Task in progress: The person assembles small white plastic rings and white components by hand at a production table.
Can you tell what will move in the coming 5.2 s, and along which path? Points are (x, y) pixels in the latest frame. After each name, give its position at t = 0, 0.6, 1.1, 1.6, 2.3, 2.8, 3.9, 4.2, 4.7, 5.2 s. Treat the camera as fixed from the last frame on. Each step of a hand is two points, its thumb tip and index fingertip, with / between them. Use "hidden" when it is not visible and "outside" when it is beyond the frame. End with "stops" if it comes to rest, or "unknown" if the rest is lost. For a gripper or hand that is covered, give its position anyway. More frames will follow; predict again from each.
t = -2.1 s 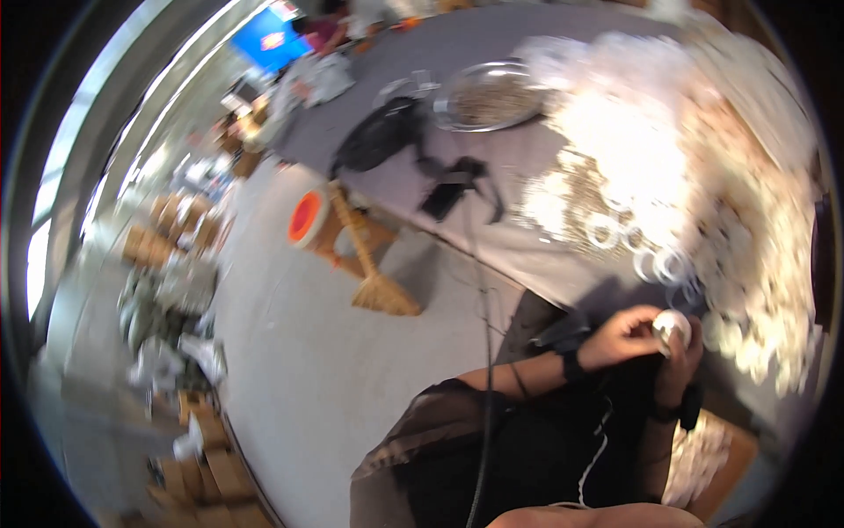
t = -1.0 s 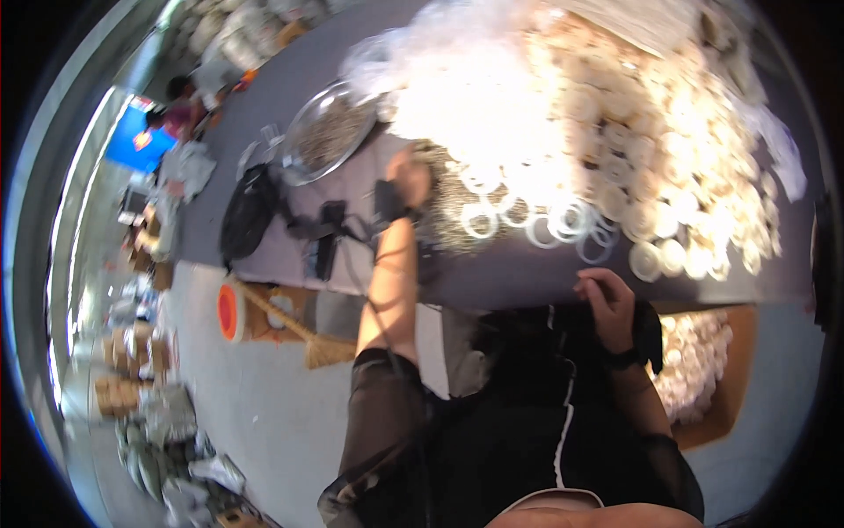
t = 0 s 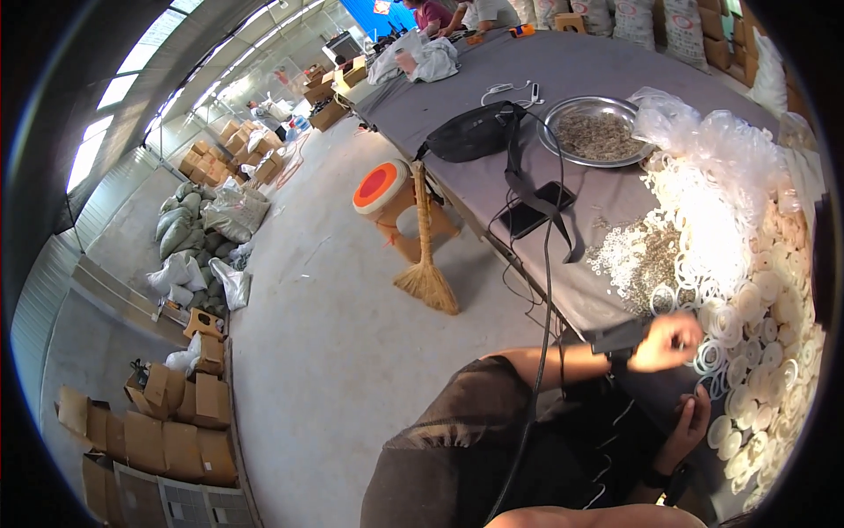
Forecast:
small white plastic pin: hidden (691, 393) (691, 399) hidden hidden (696, 402) (700, 398) (702, 407) hidden hidden
left hand: (691, 350)/(693, 342) (687, 396)/(684, 393) (685, 401)/(688, 396) (682, 404)/(693, 398) (680, 409)/(687, 401) (681, 399)/(689, 394) (689, 387)/(687, 390) (691, 354)/(684, 359) (725, 320)/(737, 303) (743, 331)/(761, 310)
right hand: (691, 402)/(697, 388) (682, 406)/(689, 395) (685, 407)/(686, 399) (692, 405)/(688, 397) (694, 406)/(693, 399) (697, 409)/(699, 403) (703, 406)/(704, 398) (700, 416)/(703, 407) (685, 411)/(688, 404) (685, 411)/(687, 405)

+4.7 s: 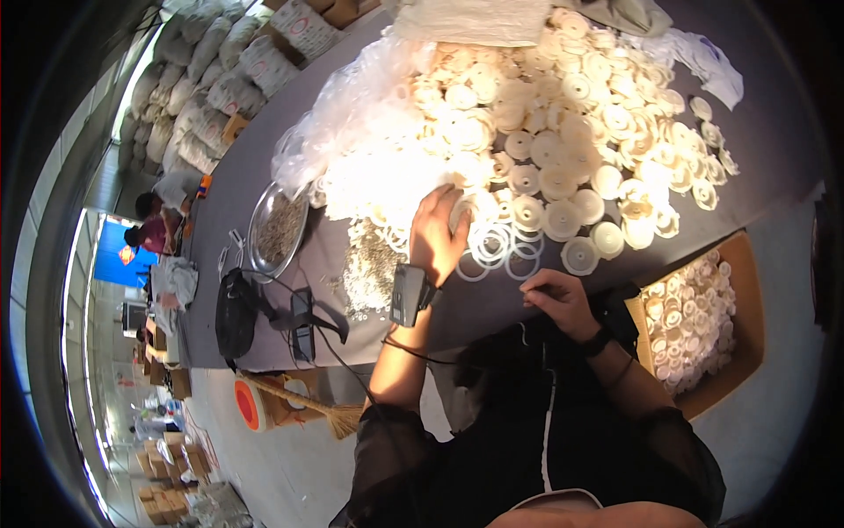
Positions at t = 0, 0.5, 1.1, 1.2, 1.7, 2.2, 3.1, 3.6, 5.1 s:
white round plastic lid: hidden hidden hidden (514, 163) (517, 255) (496, 299) (476, 294) stops
small white plastic pin: hidden hidden hidden hidden (519, 281) (500, 306) (510, 296) (514, 296) (481, 319)
left hand: (464, 213)/(456, 190) (498, 183)/(490, 151) (517, 175)/(518, 160) (515, 173)/(514, 162) (500, 267)/(490, 266) (490, 313)/(480, 312) (461, 285)/(456, 276) (409, 316)/(399, 310) (475, 325)/(473, 312)
right hand: (529, 295)/(524, 289) (527, 298)/(522, 293) (527, 299)/(520, 294) (526, 298)/(519, 293) (528, 290)/(522, 280) (510, 307)/(504, 301) (518, 302)/(515, 299) (520, 300)/(518, 296) (492, 322)/(485, 317)

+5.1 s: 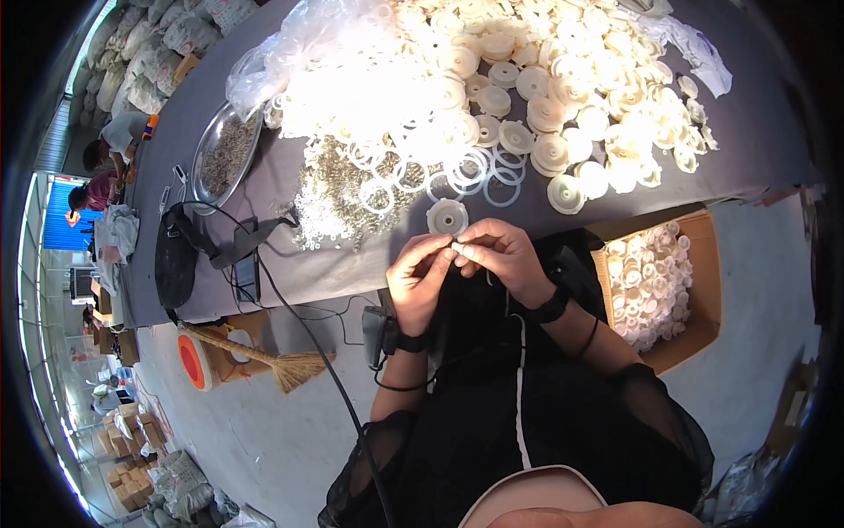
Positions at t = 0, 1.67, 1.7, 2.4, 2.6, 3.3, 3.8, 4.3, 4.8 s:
white round plastic lid: (447, 218) (465, 243) (464, 244) (467, 247) (468, 248) (465, 247) (466, 248) (495, 223) (466, 252)
small white plastic pin: (455, 246) (464, 259) (465, 260) hidden hidden hidden hidden hidden hidden
left hand: (447, 252)/(446, 237) (453, 254)/(448, 234) (453, 254)/(448, 235) (460, 258)/(454, 239) (462, 260)/(453, 244) (451, 258)/(444, 243) (460, 260)/(453, 240) (328, 247)/(325, 244) (331, 240)/(326, 241)
right hand: (468, 248)/(461, 242) (473, 255)/(468, 230) (472, 257)/(467, 231) (472, 254)/(469, 230) (472, 252)/(465, 235) (464, 260)/(458, 237) (467, 252)/(465, 232) (498, 227)/(485, 214) (474, 248)/(466, 235)

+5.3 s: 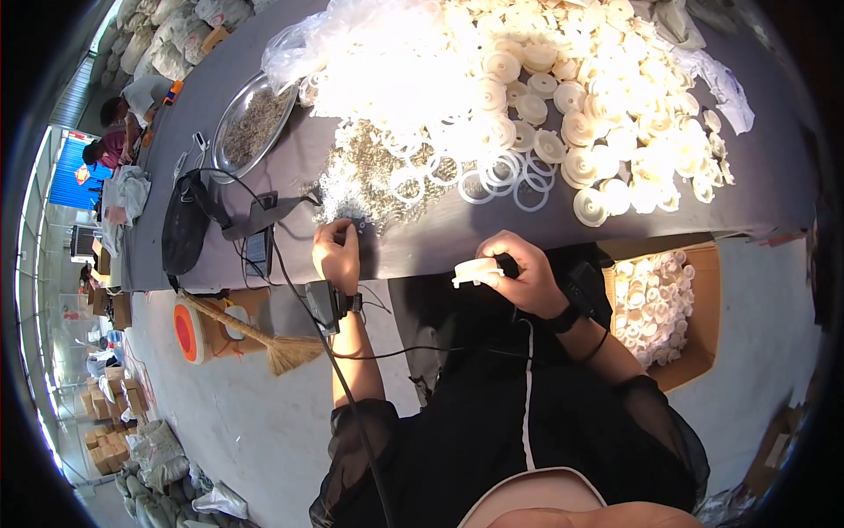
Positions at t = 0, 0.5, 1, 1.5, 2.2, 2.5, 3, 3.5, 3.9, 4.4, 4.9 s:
white round plastic lid: (477, 271) (466, 282) (473, 293) (481, 282) (488, 291) (493, 265) (577, 167) (553, 143) stops
left hand: (350, 228)/(347, 222) (430, 250)/(427, 241) (457, 278)/(464, 270) (466, 288)/(474, 270) (472, 296)/(473, 284) (481, 280)/(481, 254) (486, 257)/(486, 234) (470, 201)/(471, 190) (463, 200)/(462, 190) (321, 232)/(316, 224) (322, 225)/(314, 215)
right hand: (482, 276)/(484, 258) (479, 279)/(478, 266) (486, 286)/(484, 276) (489, 280)/(493, 269) (496, 287)/(498, 279) (502, 273)/(508, 256) (576, 183)/(566, 164) (514, 232)/(511, 218) (514, 238)/(512, 226) (518, 235)/(514, 228) (519, 233)/(515, 226)

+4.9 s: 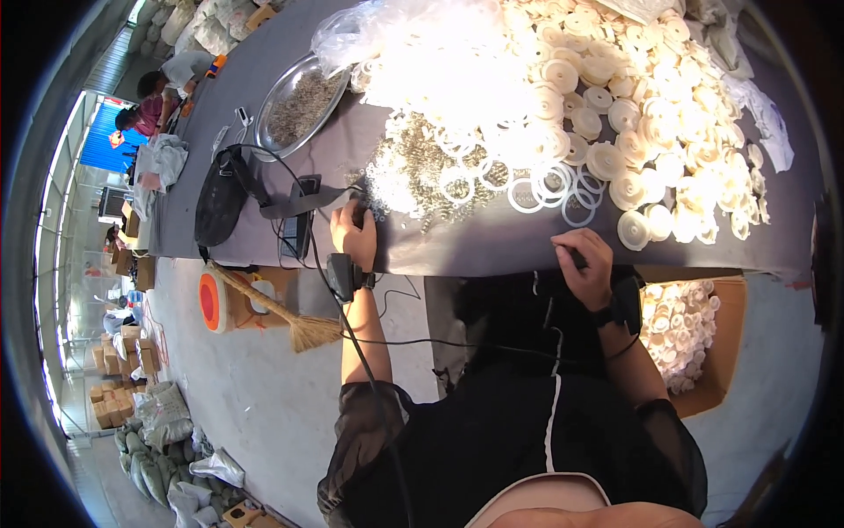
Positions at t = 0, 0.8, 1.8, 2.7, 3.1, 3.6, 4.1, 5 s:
small metal spring: hidden hidden hidden (458, 206) (489, 217) hidden hidden hidden
left hand: (364, 214)/(357, 203) (476, 226)/(473, 216) (390, 229)/(402, 233) (460, 209)/(451, 200) (492, 224)/(487, 215) (502, 226)/(499, 222) (505, 226)/(502, 220) (513, 223)/(509, 219)
right hand: (562, 247)/(559, 240) (559, 239)/(559, 226) (554, 249)/(547, 259) (563, 214)/(555, 205) (568, 177)/(562, 157) (432, 133)/(429, 132) (433, 128)/(430, 128) (409, 114)/(414, 109)

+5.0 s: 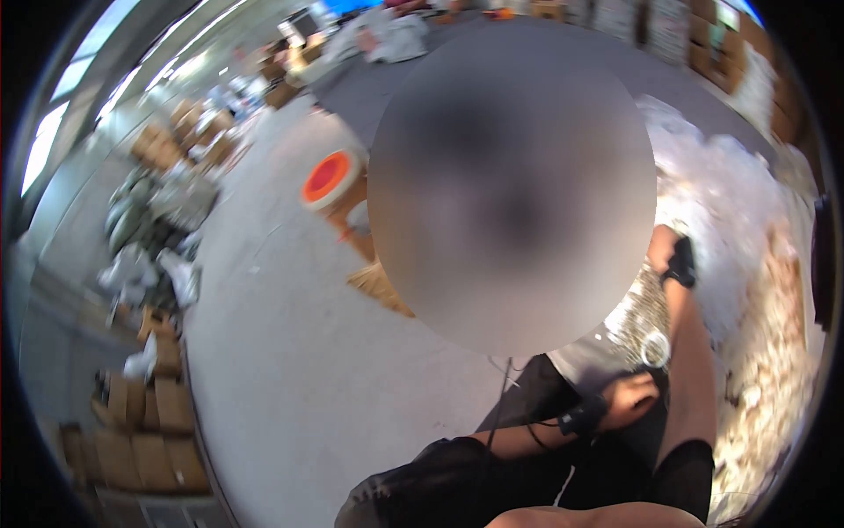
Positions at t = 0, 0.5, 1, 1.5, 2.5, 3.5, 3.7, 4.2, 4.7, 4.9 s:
white round plastic lid: hidden hidden hidden hidden hidden (748, 362) (725, 413) (689, 441) (653, 458) (665, 442)
small white plastic pin: hidden (671, 243) (665, 415) (659, 433) (683, 433) (698, 446) (700, 448) (683, 450) (669, 467) (671, 466)
small metal spring: hidden hidden (655, 410) (656, 428) hidden hidden hidden hidden hidden hidden
left hand: (651, 402)/(654, 398) (650, 399)/(650, 398) (648, 408)/(656, 400) (650, 427)/(657, 421) (682, 425)/(697, 409) (741, 370)/(751, 356) (720, 411)/(727, 399) (675, 447)/(686, 439) (654, 453)/(667, 438) (668, 434)/(668, 427)
right hand: (650, 244)/(655, 243) (669, 246)/(667, 245) (674, 414)/(669, 412) (666, 434)/(662, 433) (675, 446)/(679, 438) (692, 455)/(700, 446) (693, 456)/(701, 448) (677, 461)/(685, 452) (670, 473)/(673, 465) (670, 471)/(675, 462)

